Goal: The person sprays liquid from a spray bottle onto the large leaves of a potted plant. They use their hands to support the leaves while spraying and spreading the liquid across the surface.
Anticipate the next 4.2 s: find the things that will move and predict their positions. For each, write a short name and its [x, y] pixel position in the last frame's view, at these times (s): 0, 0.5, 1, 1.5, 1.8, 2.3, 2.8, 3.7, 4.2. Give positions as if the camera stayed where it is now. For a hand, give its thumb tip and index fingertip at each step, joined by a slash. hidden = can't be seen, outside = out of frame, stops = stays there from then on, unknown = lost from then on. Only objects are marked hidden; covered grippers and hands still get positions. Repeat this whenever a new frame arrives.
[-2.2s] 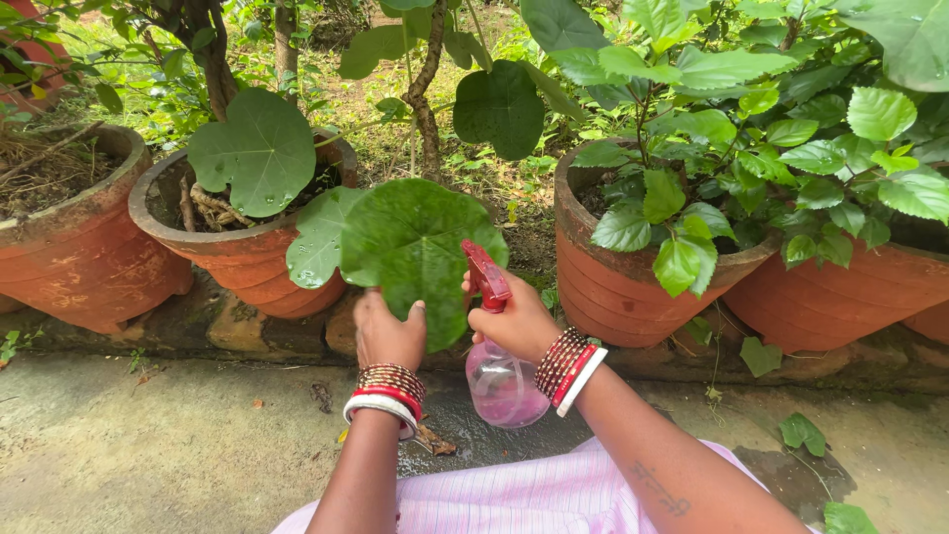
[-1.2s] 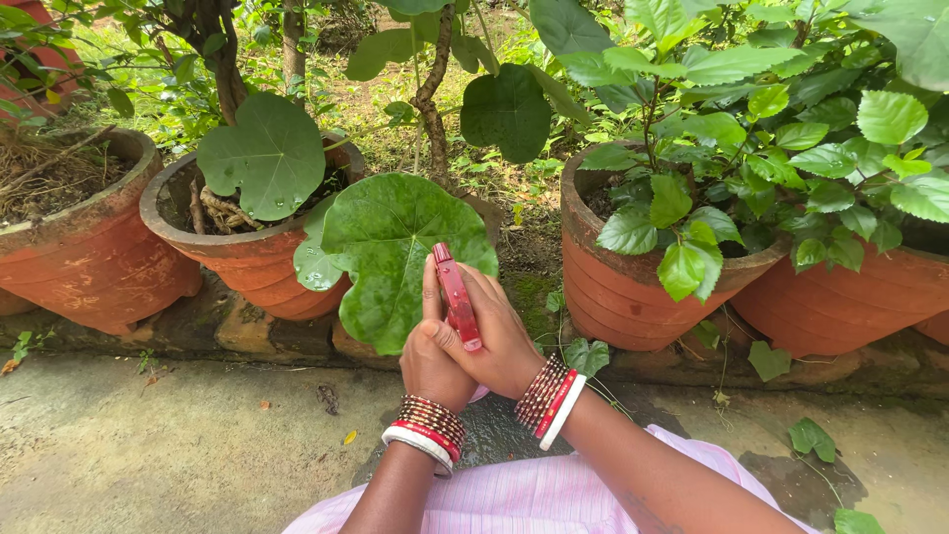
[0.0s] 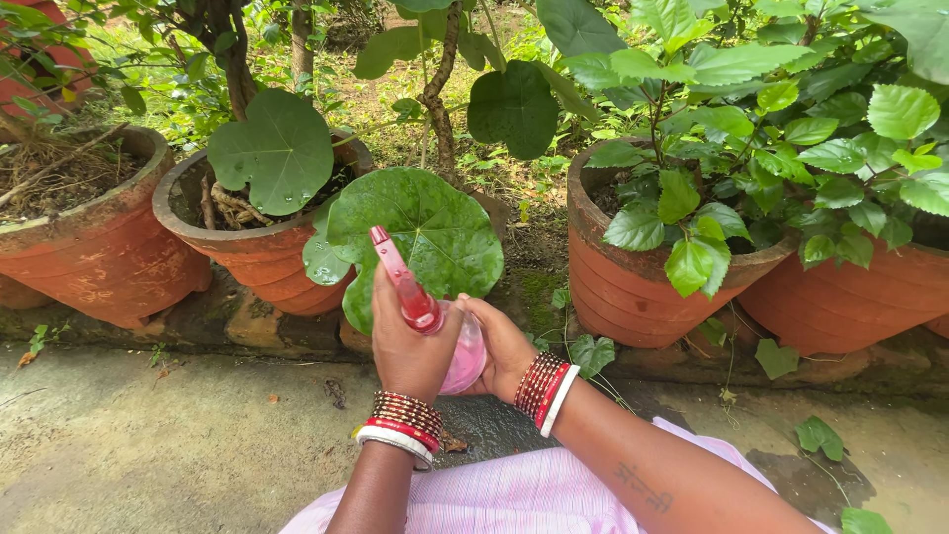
pink spray bottle with red trigger: [436, 329] [420, 334] [442, 348] [453, 361] [455, 369] [454, 367] [451, 363] stops
large glossy green leaf: [412, 245] [412, 245] [430, 238] [433, 241] [433, 245] [431, 245] [428, 245] [412, 246] [417, 247]
left hand: [461, 305]/[385, 256] [444, 305]/[385, 259] [471, 326]/[423, 269] [469, 354]/[445, 289] [470, 358]/[450, 320] [469, 357]/[455, 299] [465, 355]/[452, 293] [459, 346]/[443, 295] [460, 345]/[442, 306]
right hand: [465, 296]/[433, 316] [522, 233]/[506, 248] [494, 246]/[488, 238] [502, 248]/[489, 240] [504, 249]/[485, 247] [504, 249]/[484, 248] [505, 247]/[484, 248] [491, 267]/[482, 265] [496, 271]/[488, 268]

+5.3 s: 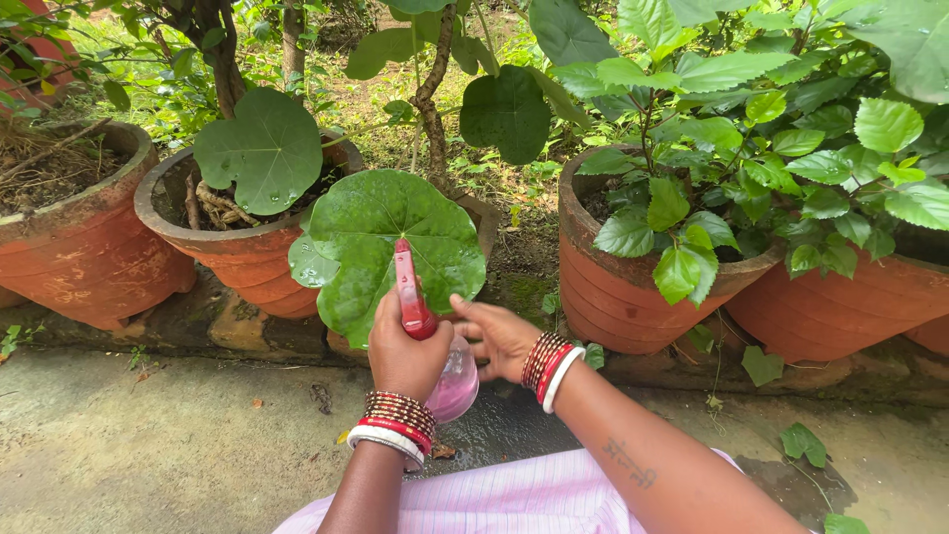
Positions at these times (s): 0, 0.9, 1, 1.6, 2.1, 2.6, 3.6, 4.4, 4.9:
pink spray bottle with red trigger: [433, 344] [469, 323] [469, 326] [487, 332] [509, 326] [502, 359] [505, 364] [507, 328] [487, 321]
large glossy green leaf: [394, 249] [394, 249] [394, 249] [394, 249] [397, 249] [422, 252] [425, 252] [394, 251] [394, 251]
left hand: [444, 317]/[415, 281] [497, 332]/[442, 297] [496, 335]/[442, 300] [506, 350]/[453, 311] [382, 289]/[332, 269] [397, 302]/[386, 291] [405, 301]/[403, 294] [481, 309]/[482, 311] [460, 309]/[484, 314]
right hand: [458, 300]/[449, 315] [491, 273]/[484, 265] [509, 274]/[495, 244] [452, 324]/[461, 254] [489, 279]/[477, 258] [471, 307]/[462, 304] [471, 315]/[458, 309] [495, 277]/[490, 253] [457, 306]/[477, 236]

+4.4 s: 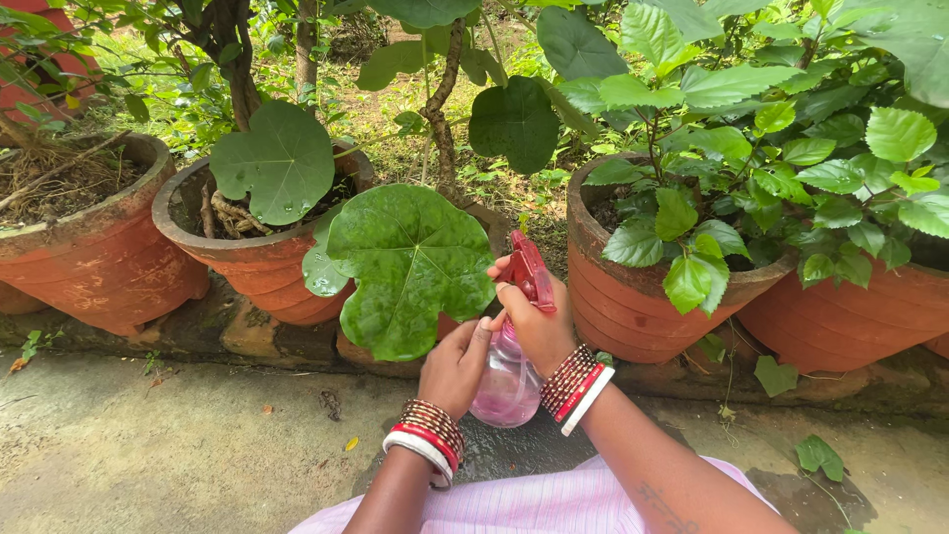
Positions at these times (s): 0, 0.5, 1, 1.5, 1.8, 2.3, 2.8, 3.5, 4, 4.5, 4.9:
pink spray bottle with red trigger: [515, 338] [495, 331] [496, 333] [498, 349] [498, 356] [508, 353] [511, 356] [504, 346] [514, 338] stops
large glossy green leaf: [409, 264] [409, 264] [409, 264] [409, 264] [409, 264] [409, 264] [409, 264] [409, 264] [403, 260] [386, 254] [401, 261]
left hand: [488, 319]/[490, 321] [468, 319]/[492, 324] [462, 313]/[477, 318] [436, 310]/[441, 308] [419, 299]/[422, 294] [419, 298]/[416, 295] [427, 301]/[429, 299] [483, 325]/[504, 335] [446, 312]/[412, 266] [449, 318]/[427, 256] [443, 323]/[417, 261]
right hand: [502, 288]/[497, 264] [465, 316]/[485, 248] [467, 319]/[471, 268] [470, 320]/[470, 283] [462, 333]/[460, 294] [477, 317]/[466, 296] [481, 306]/[472, 303] [474, 321]/[467, 287] [489, 309]/[487, 278] [487, 309]/[485, 276] [481, 312]/[477, 279]

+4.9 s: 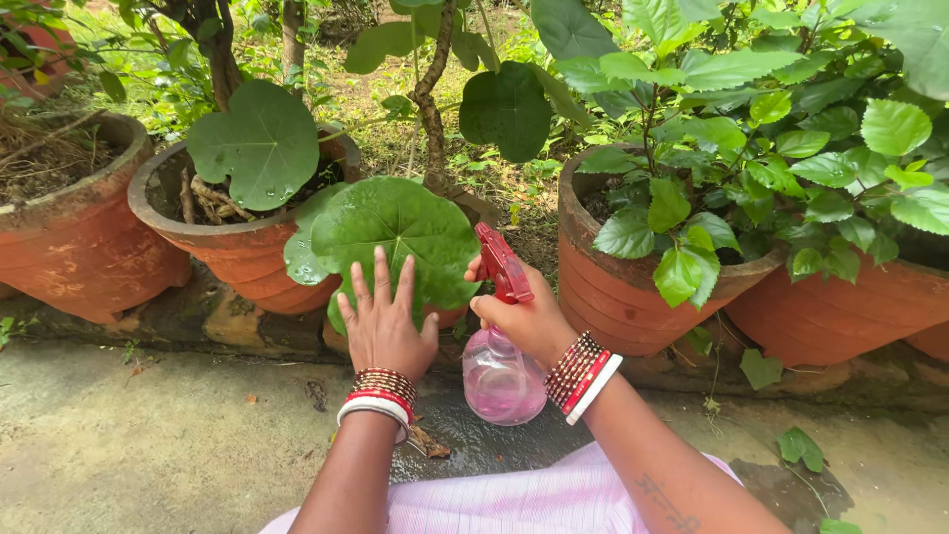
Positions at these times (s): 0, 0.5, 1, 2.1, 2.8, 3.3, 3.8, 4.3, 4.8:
pink spray bottle with red trigger: [506, 332] [504, 354] [501, 363] [502, 367] [509, 352] [506, 334] [500, 335] [505, 325] [501, 326]
left hand: [437, 316]/[411, 253] [428, 314]/[400, 247] [428, 313]/[399, 250] [394, 293]/[333, 262] [400, 289]/[360, 257] [479, 314]/[506, 332] [470, 316]/[496, 315] [441, 304]/[399, 246] [443, 335]/[425, 300]
right hand: [476, 305]/[472, 271] [468, 326]/[456, 295] [466, 334]/[451, 307] [466, 331]/[456, 311] [481, 313]/[474, 286] [493, 296]/[491, 262] [466, 326]/[470, 264] [479, 313]/[485, 260] [471, 309]/[479, 261]

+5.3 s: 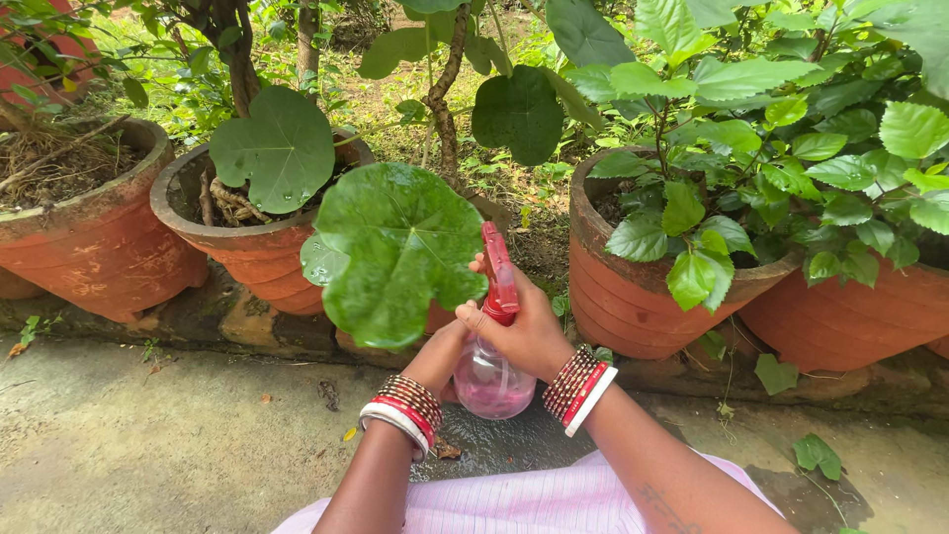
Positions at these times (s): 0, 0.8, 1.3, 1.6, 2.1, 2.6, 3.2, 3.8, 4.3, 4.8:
pink spray bottle with red trigger: [497, 332] [498, 344] [494, 357] [498, 350] [505, 347] [520, 337] [524, 323] [494, 316] [480, 317] [425, 324]
large glossy green leaf: [396, 246] [396, 246] [483, 247] [477, 251] [467, 253] [432, 248] [408, 253] stops
left hand: [470, 308]/[496, 311] [422, 293]/[417, 275] [470, 326]/[465, 313] [474, 332]/[473, 310] [462, 329]/[451, 307] [456, 316]/[444, 296] [489, 312]/[490, 309] [465, 310]/[491, 314] [491, 344]/[448, 253] [449, 314]/[386, 249]
right hand: [464, 315]/[478, 262] [471, 309]/[464, 281] [456, 322]/[444, 305] [461, 301]/[453, 304] [476, 296]/[466, 290] [502, 285]/[495, 273] [510, 274]/[509, 255] [470, 303]/[476, 243] [447, 316]/[461, 244] [456, 304]/[457, 250]

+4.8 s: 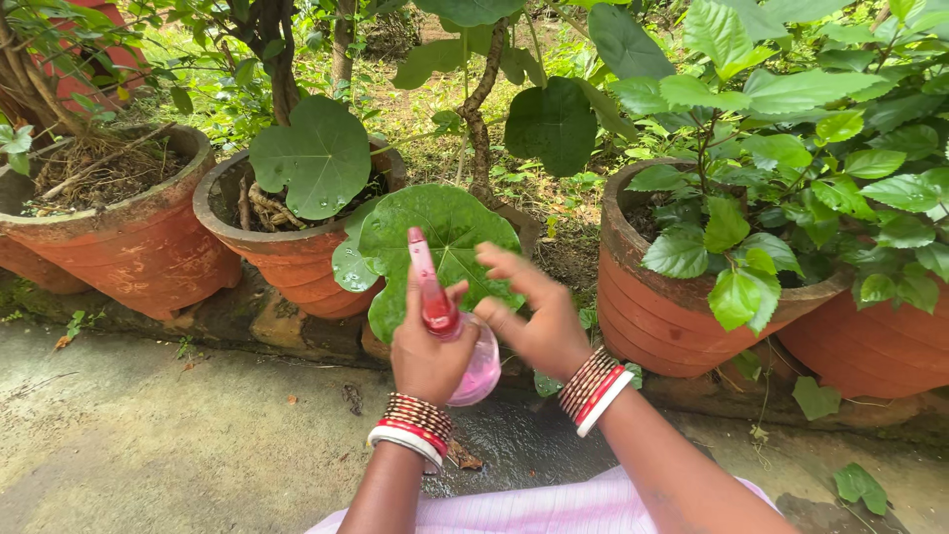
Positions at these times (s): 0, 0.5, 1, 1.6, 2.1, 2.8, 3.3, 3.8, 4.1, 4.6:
pink spray bottle with red trigger: [452, 332] [441, 345] [458, 351] [467, 364] [472, 371] [470, 370] [466, 367] [451, 357] [462, 352] [459, 355]
large glossy green leaf: [437, 258] [454, 256] [476, 256] [476, 264] [477, 267] [459, 263] [447, 268] [496, 258] [483, 253] [485, 258]
left hand: [476, 323]/[416, 256] [473, 320]/[409, 270] [480, 333]/[437, 272] [487, 348]/[453, 282] [488, 353]/[464, 306] [486, 356]/[463, 303] [480, 353]/[453, 297] [463, 343]/[431, 285] [477, 333]/[446, 283] [472, 337]/[435, 287]
right hand: [484, 313]/[486, 258] [513, 288]/[510, 288] [526, 284]/[520, 271] [526, 291]/[526, 280] [526, 296]/[524, 293] [524, 283]/[523, 282] [523, 281]/[526, 268] [565, 276]/[564, 266] [577, 268]/[589, 258] [502, 290]/[507, 250]

